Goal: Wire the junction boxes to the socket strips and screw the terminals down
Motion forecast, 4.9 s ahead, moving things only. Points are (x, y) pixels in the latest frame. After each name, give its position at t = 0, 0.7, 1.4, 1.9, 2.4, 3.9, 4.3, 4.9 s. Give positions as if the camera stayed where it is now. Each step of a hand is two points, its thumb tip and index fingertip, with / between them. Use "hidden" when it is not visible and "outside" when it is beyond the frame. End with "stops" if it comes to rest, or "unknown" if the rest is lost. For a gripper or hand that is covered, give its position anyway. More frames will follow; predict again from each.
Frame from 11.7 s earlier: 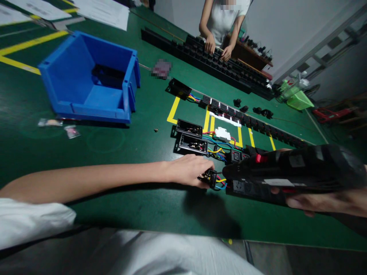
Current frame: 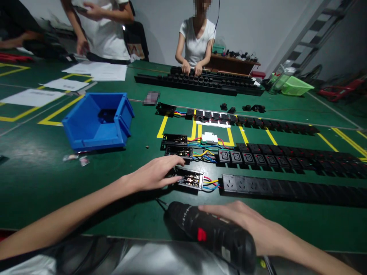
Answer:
black cordless drill: (215, 235) (154, 216) (155, 207) stops
black socket strip with three-pin outlets: (292, 190) (292, 190) (292, 190) (298, 190) (301, 190) hidden hidden (281, 158)
black junction box: (188, 179) (187, 180) (188, 179) (190, 180) (189, 178) (178, 160) (177, 158) (177, 152)
left hand: (181, 178)/(185, 167) (178, 180)/(179, 180) (193, 192)/(204, 177) (198, 192)/(209, 180) (197, 190)/(208, 178) (188, 169)/(192, 145) (188, 167)/(193, 143) (189, 160)/(192, 138)
right hand: (222, 246)/(200, 209) (166, 217)/(154, 196) (238, 176)/(235, 167) unknown

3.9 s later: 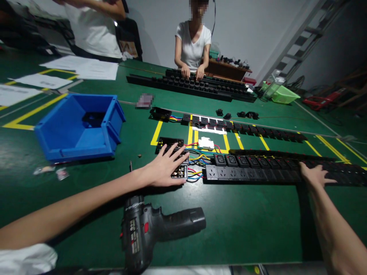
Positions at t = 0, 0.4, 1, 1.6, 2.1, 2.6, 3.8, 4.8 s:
black junction box: (174, 172) (173, 169) (173, 163) stops
black socket strip with white module: (279, 155) (279, 155) (279, 155) (287, 152) (288, 153) (285, 149) (281, 132) (284, 135)
black junction box: (170, 144) (170, 144) (170, 144) (172, 136) (173, 136) (173, 135) (171, 130) (168, 130)
left hand: (185, 181)/(190, 155) (185, 179)/(190, 152) (185, 171)/(190, 146) (179, 141)/(184, 133) (180, 139)/(185, 130) (180, 139)/(186, 132) (182, 127)/(180, 130) (181, 130)/(178, 134)

